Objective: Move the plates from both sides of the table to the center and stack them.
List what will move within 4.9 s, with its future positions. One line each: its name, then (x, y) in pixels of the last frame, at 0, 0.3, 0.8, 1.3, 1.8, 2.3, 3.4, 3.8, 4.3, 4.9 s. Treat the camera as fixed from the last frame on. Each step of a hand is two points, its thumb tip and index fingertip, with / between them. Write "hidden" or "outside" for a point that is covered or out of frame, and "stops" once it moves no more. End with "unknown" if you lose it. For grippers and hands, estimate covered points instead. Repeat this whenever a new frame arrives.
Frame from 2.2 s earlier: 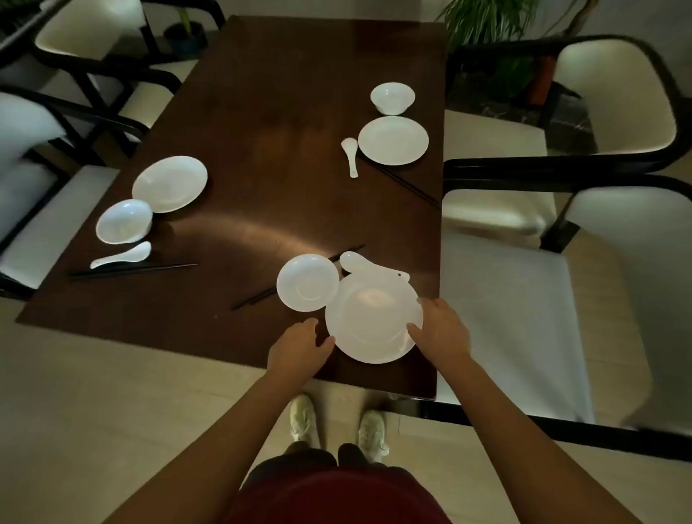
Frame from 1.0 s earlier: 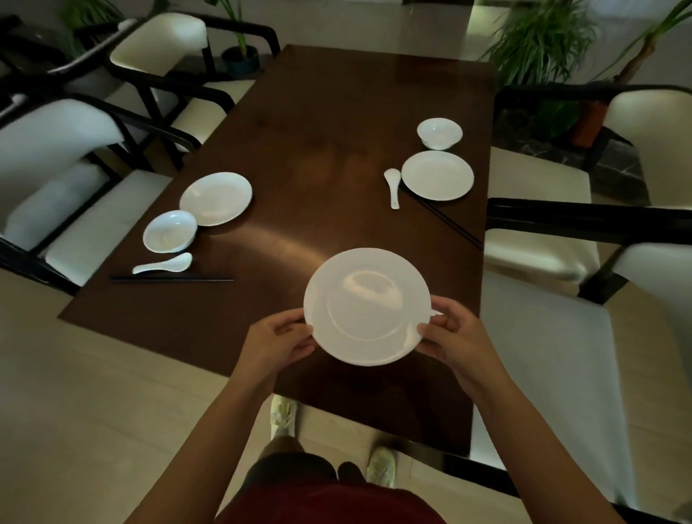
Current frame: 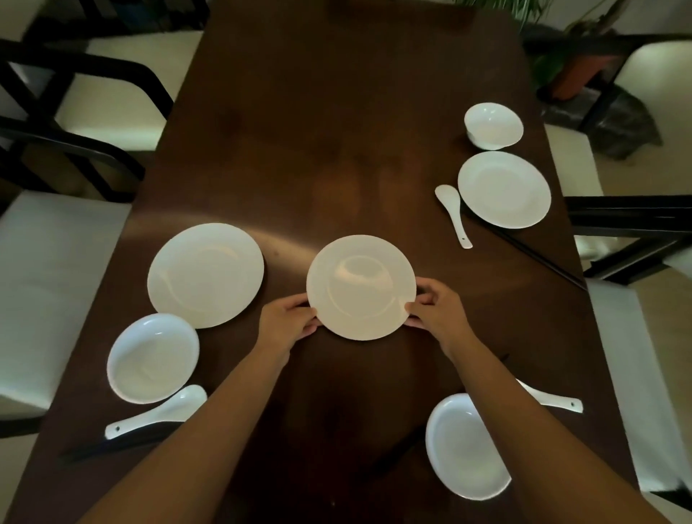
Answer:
white plate: (361, 287) (361, 286) (345, 284) (345, 284) (345, 284) (345, 284) hidden hidden hidden hidden
white plate: (205, 274) (205, 274) (205, 274) (209, 276) (275, 231) (360, 278) (385, 261) stops
white plate: (504, 190) (504, 190) (504, 190) (504, 190) (504, 190) (504, 190) (504, 190) (502, 191) (513, 194) (401, 241)
left hand: (313, 310)/(310, 295) (312, 303)/(309, 297) (151, 284)/(147, 250) (168, 304)/(171, 265) (224, 237)/(224, 207) (307, 272)/(314, 248) (341, 272)/(337, 258) (342, 272)/(337, 260) (344, 269)/(338, 255) (343, 248)/(342, 257)
right hand: (405, 305)/(406, 281) (406, 299)/(413, 280) (258, 265)/(249, 240) (246, 266)/(246, 248) (330, 223)/(323, 201) (414, 279)/(410, 257) (503, 237)/(502, 233) (536, 215)/(540, 213) (546, 218)/(555, 209) (447, 253)/(448, 239)

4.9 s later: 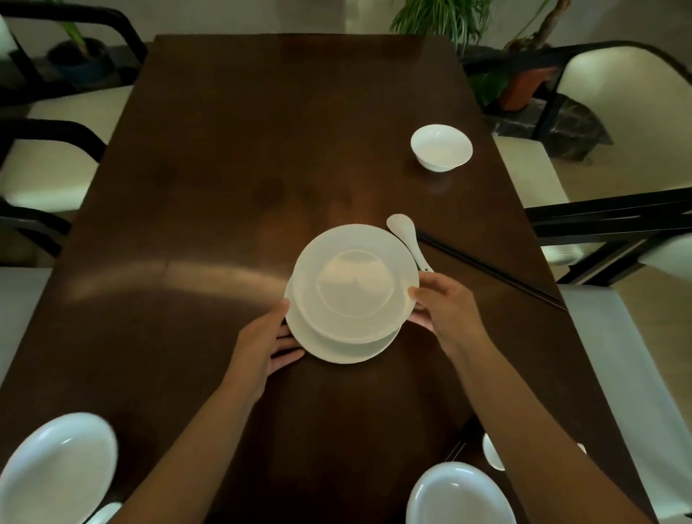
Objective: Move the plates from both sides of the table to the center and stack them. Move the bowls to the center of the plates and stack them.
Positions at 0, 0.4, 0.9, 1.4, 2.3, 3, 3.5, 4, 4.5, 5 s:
white plate: (356, 283) (344, 298) (332, 329) (293, 453) (285, 493) stops
small white bowl: (460, 498) (460, 498) (460, 498) (460, 498) (457, 514) (349, 494) (288, 491) outside outside outside
small white bowl: (57, 471) (57, 471) (57, 471) (57, 471) (57, 471) (57, 471) (57, 471) (57, 471) (57, 471) (84, 458)
left hand: (290, 301)/(293, 308) (299, 325)/(292, 308) (285, 358)/(273, 332) (238, 507)/(227, 463) outside outside outside/(286, 519) outside/(278, 522) outside (9, 501)/(18, 482)
right hand: (408, 291)/(407, 275) (393, 300)/(398, 291) (381, 336)/(382, 312) (356, 457)/(350, 432) outside/(484, 493) (391, 492)/(374, 452) (332, 467)/(322, 439) (334, 478)/(331, 441) (118, 437)/(147, 396) (134, 440)/(120, 432)

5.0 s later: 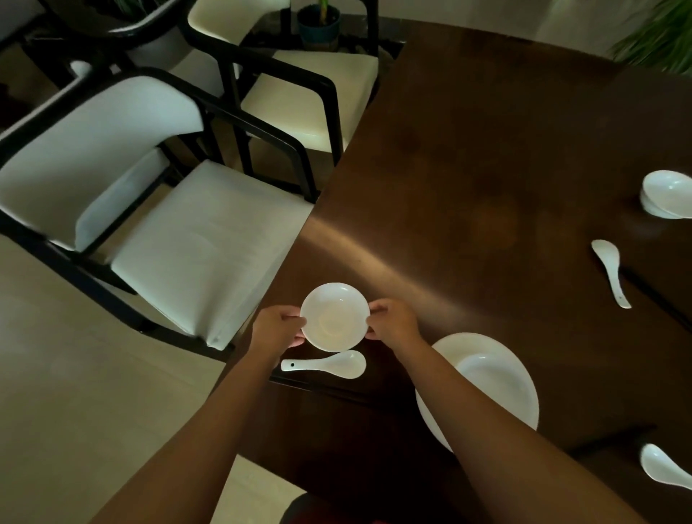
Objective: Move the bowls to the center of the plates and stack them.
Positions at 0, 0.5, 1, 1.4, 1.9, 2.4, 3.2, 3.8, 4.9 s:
small white bowl: (335, 317) (471, 347) (487, 388) (479, 391) (472, 370) (472, 370) hidden hidden hidden
small white bowl: (668, 194) (668, 194) (668, 194) (668, 194) (668, 194) (668, 194) (675, 194) (665, 211) (500, 388)
left hand: (303, 320)/(301, 311) (430, 336)/(440, 323) (455, 374)/(461, 359) (451, 376)/(448, 361) (494, 344)/(488, 315) outside (641, 200)/(650, 191) (611, 228)/(627, 216) (455, 375)/(461, 347)
right hand: (371, 319)/(363, 311) (518, 366)/(515, 346) (530, 412)/(533, 395) (529, 418)/(529, 399) (572, 396)/(575, 378) outside outside/(691, 204) outside (534, 411)/(526, 392)

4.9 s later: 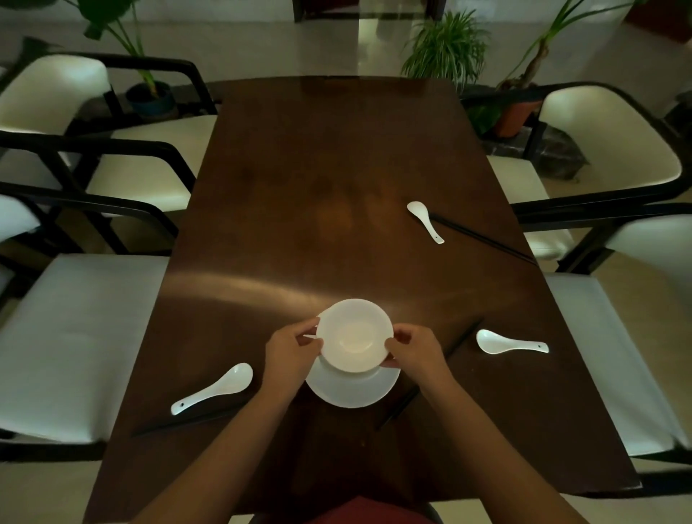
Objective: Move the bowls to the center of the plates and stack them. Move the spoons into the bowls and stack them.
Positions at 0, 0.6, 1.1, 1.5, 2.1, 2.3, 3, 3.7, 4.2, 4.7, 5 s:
white ceramic soup spoon: (212, 379) (212, 379) (212, 379) (217, 385) (300, 320) (372, 313) (460, 307) (470, 305) (452, 308) (449, 298) hidden
white ceramic soup spoon: (509, 344) (509, 344) (509, 344) (509, 344) (509, 344) (509, 344) (487, 344) (456, 302) (438, 305) (433, 305) (412, 287)
left hand: (318, 341)/(318, 316) (320, 347)/(315, 330) (218, 383)/(213, 360) (203, 392)/(209, 387) (299, 328)/(310, 321) (360, 331)/(367, 323) (439, 325)/(437, 317) (448, 315)/(453, 303) (447, 316)/(442, 305) (440, 314)/(443, 304) (413, 302)/(417, 289)
right hand: (386, 341)/(377, 330) (382, 345)/(386, 326) (257, 346)/(259, 328) (253, 368)/(243, 363) (336, 284)/(329, 279) (408, 276)/(402, 270) (500, 336)/(496, 333) (462, 291)/(466, 291) (442, 298)/(438, 300) (436, 301)/(430, 300) (443, 246)/(444, 249)

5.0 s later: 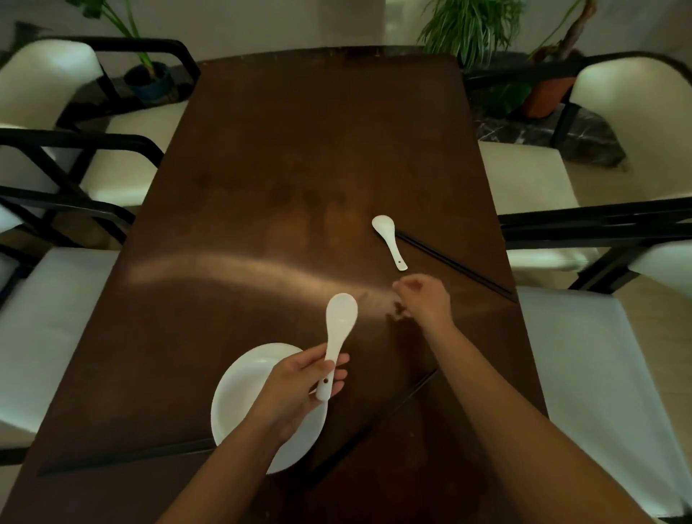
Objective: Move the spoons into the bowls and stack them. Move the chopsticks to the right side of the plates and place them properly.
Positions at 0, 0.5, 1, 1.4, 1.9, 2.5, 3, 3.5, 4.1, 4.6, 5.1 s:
white ceramic soup spoon: (336, 340) (307, 327) (304, 321) hidden hidden hidden hidden hidden hidden hidden hidden
white ceramic soup spoon: (389, 240) (385, 234) (311, 323) (293, 341) (272, 388) (231, 404) (214, 422) (203, 402) stops
pair of black chopsticks: (130, 457) (130, 457) (130, 457) (130, 457) (130, 457) (130, 457) (130, 457) (130, 457) (145, 460) (127, 452) (188, 392)
left hand: (331, 361)/(337, 345) (303, 345)/(307, 329) (306, 344)/(312, 324) (293, 362)/(308, 342) (264, 407)/(277, 397) (208, 413)/(208, 401) (202, 410)/(201, 396) (122, 460)/(124, 428) (124, 460)/(135, 446) (105, 454)/(123, 445) (193, 394)/(203, 384)
right hand: (393, 283)/(398, 283) (397, 261)/(399, 259) (312, 359)/(307, 359) (294, 370)/(294, 385) (303, 338)/(292, 326) (288, 378)/(283, 370) (278, 387)/(278, 383) (180, 475)/(175, 449) (182, 456)/(181, 437) (149, 440)/(151, 439) (375, 396)/(375, 374)

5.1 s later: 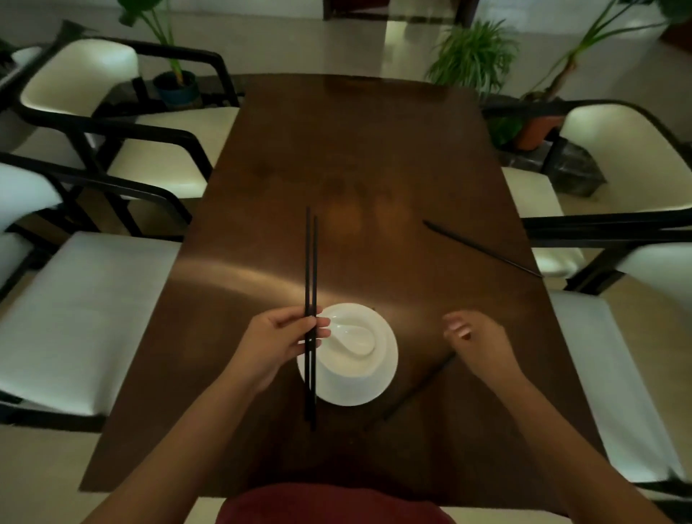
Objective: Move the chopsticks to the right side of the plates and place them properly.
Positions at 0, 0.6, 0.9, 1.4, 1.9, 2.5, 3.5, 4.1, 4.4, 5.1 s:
pair of black chopsticks: (310, 319) (376, 309) (373, 318) (442, 325) (443, 325) (481, 281) (506, 254) (467, 254) (435, 248) (417, 250)
pair of black chopsticks: (419, 387) (445, 377) (456, 381) (486, 332) (450, 311) (490, 280) (515, 252) (469, 254) (434, 248) (417, 250)
pair of black chopsticks: (481, 248) (481, 248) (481, 248) (481, 248) (481, 248) (481, 248) (481, 248) (481, 248) (482, 245) (476, 232)
left hand: (314, 321)/(324, 311) (364, 310)/(373, 304) (362, 316)/(370, 313) (428, 320)/(441, 328) (436, 321)/(447, 320) (409, 289)/(441, 308) (441, 287)/(457, 297) (449, 296)/(452, 294) (421, 284)/(427, 281) (404, 280)/(410, 278)
right hand: (447, 336)/(444, 321) (451, 371)/(439, 367) (456, 375)/(451, 373) (490, 303)/(488, 307) (447, 252)/(440, 230) (482, 231)/(473, 240) (482, 236)/(474, 247) (452, 229)/(441, 240) (491, 255)/(493, 247) (507, 248)/(501, 244)

